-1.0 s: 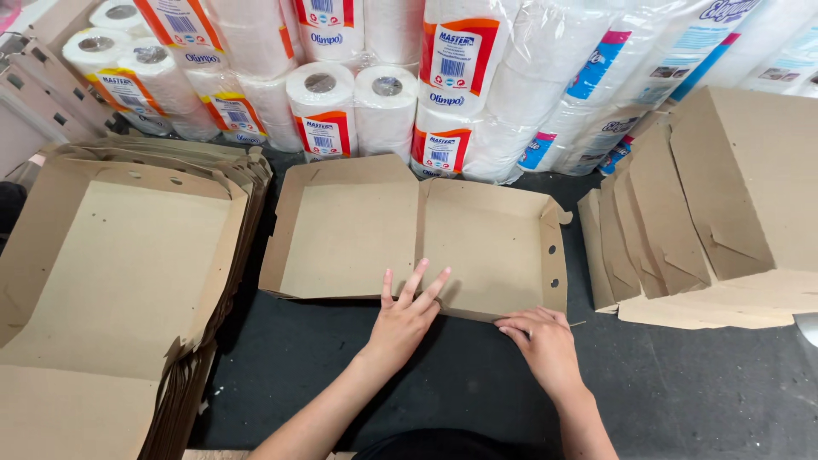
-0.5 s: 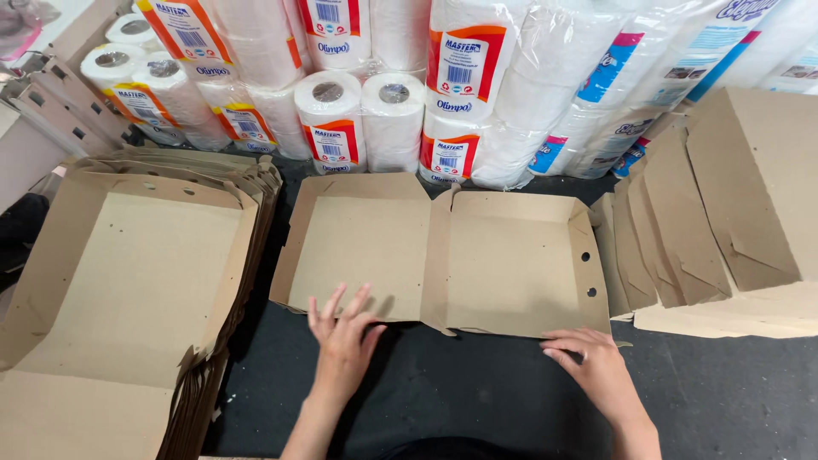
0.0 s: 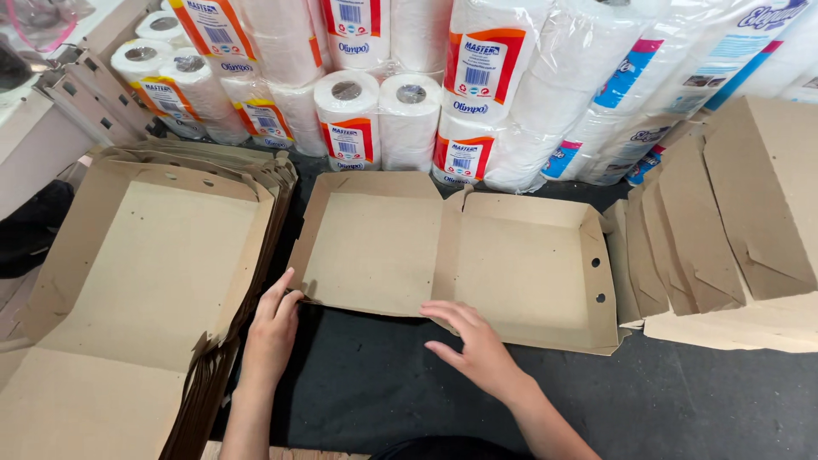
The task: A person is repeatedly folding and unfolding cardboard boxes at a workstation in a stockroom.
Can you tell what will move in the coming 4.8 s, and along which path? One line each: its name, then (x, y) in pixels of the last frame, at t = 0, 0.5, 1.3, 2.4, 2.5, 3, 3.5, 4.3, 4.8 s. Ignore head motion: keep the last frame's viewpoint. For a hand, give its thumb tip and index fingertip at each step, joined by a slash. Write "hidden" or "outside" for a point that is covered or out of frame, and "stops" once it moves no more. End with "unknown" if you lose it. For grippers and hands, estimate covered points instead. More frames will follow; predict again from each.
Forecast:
unfolded brown cardboard pizza box: (447, 259) (448, 261) (460, 283) (280, 351) (223, 365) (59, 396) (94, 360) (98, 371) (76, 390)
left hand: (293, 306)/(301, 297) (296, 296)/(304, 294) (293, 304)/(298, 284) outside outside outside outside outside outside
right hand: (430, 342)/(422, 313) (402, 318)/(383, 309) (463, 377)/(454, 363) (488, 279)/(479, 264) (425, 265)/(415, 252) (215, 250)/(221, 248) (157, 331)/(150, 264) (118, 382)/(102, 315) outside

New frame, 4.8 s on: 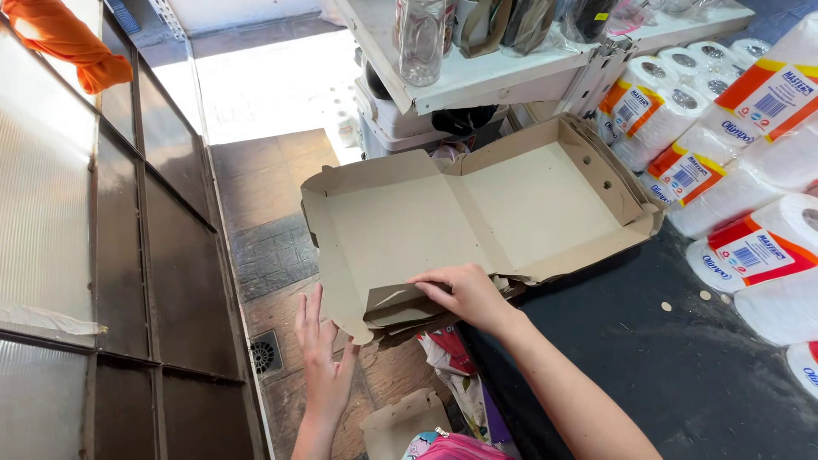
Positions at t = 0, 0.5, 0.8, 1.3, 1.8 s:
left hand: (354, 333)/(352, 319) (341, 326)/(322, 294) (338, 315)/(336, 290) (481, 332)/(491, 323) outside
right hand: (420, 289)/(407, 283) (424, 296)/(414, 295) (431, 339)/(423, 315) outside/(629, 453) outside

